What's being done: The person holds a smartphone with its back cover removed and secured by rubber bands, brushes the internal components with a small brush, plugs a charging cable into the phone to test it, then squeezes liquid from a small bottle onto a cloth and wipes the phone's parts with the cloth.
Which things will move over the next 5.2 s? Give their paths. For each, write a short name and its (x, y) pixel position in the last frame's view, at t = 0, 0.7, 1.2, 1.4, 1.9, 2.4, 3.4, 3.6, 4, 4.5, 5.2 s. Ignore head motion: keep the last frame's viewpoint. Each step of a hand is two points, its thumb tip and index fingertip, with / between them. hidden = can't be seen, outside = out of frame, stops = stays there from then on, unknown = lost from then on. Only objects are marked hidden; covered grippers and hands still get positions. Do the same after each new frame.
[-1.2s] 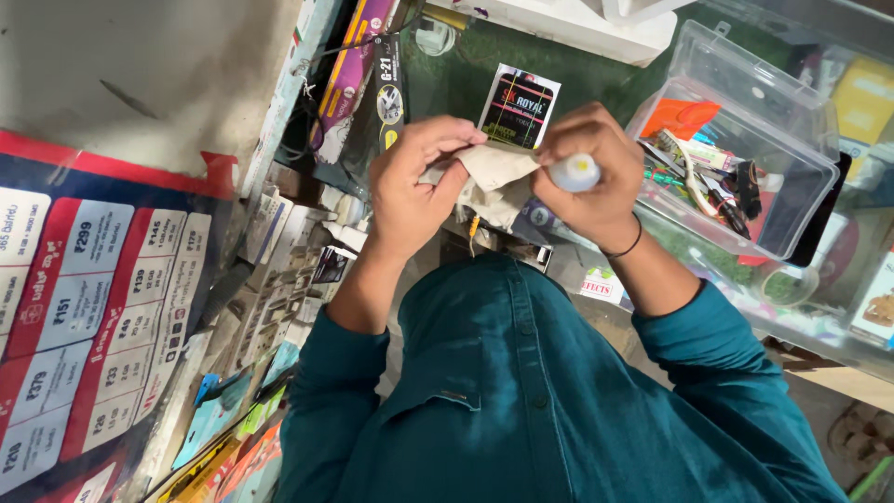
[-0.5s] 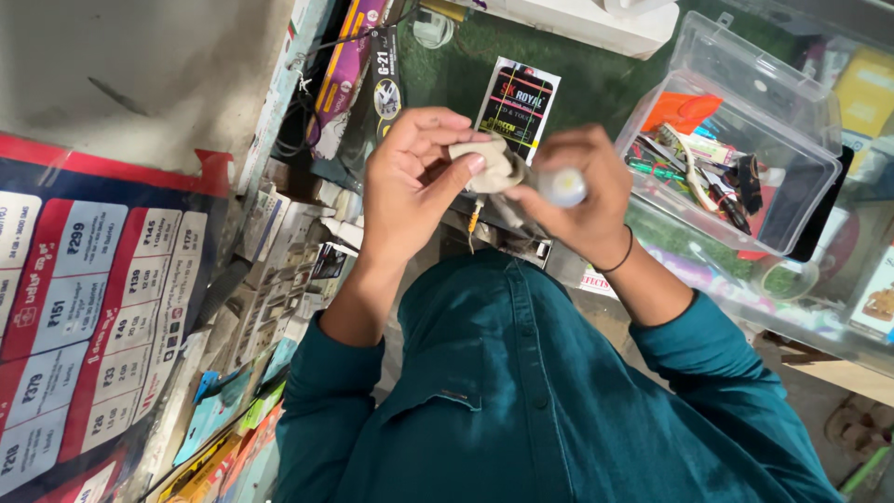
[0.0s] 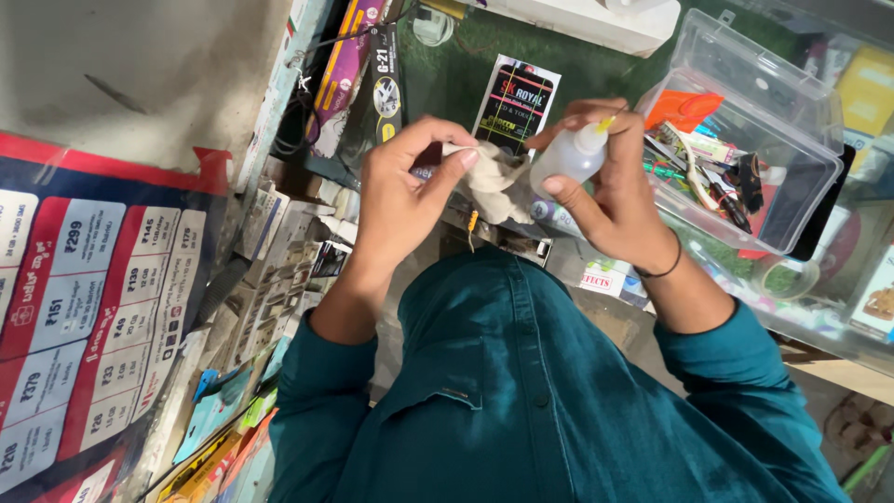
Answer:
small squeeze bottle with yellow nozzle: (568, 159) (563, 130) (556, 108) (553, 107) (544, 110) (542, 109) (546, 114) (545, 114) (554, 107) (612, 76) (608, 85)
left hand: (473, 156)/(472, 148) (465, 144)/(475, 137) (461, 148)/(472, 142) (463, 148)/(474, 143) (466, 148)/(478, 141) (470, 149)/(483, 143) (476, 149)/(489, 143) (476, 147)/(488, 141) (474, 146)/(487, 140) (470, 149)/(480, 147) (480, 170)/(483, 167)
right hand: (542, 181)/(577, 132) (577, 146)/(562, 100) (597, 99)/(554, 73) (595, 101)/(553, 72) (589, 102)/(544, 76) (589, 98)/(543, 73) (595, 101)/(548, 75) (597, 104)/(547, 74) (609, 94)/(569, 68) (604, 93)/(639, 58) (601, 139)/(636, 102)

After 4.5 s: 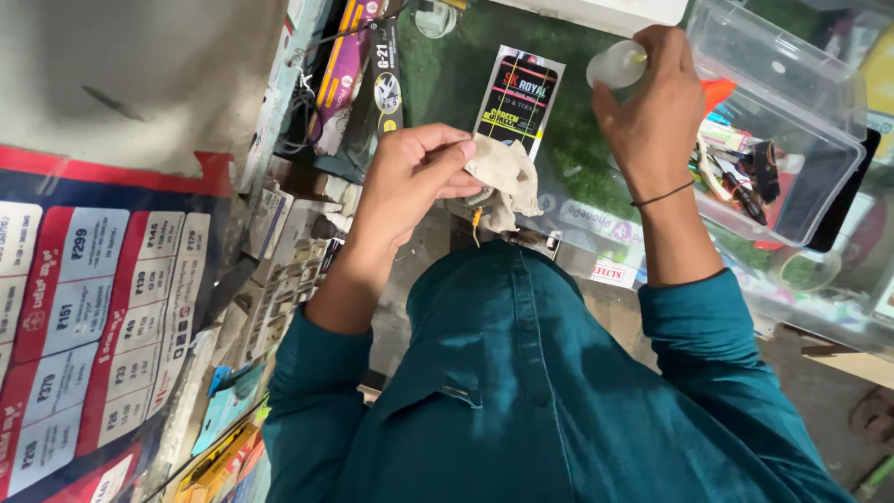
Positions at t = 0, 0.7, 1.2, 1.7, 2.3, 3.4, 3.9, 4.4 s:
off-white cloth: (504, 176) (505, 186) (534, 215) (540, 224) (543, 232) (543, 265) (546, 278) (574, 258)
black smartphone wrapped in rubber bands: (515, 108) (515, 108) (515, 108) (525, 107) (501, 117) (499, 226) (513, 226) (525, 226)
left hand: (467, 147)/(478, 144) (477, 169)/(480, 165) (505, 124)/(485, 97) (539, 139)/(497, 90) (504, 110)/(492, 91) (490, 209)/(496, 155) (502, 209)/(505, 161) (513, 213)/(517, 167)
right hand: (606, 84)/(642, 47) (600, 134)/(636, 95) (557, 193)/(556, 195) (566, 205)/(564, 205) (573, 213)/(567, 210) (560, 279)/(538, 272) (577, 283)/(548, 275) (581, 281)/(559, 271)

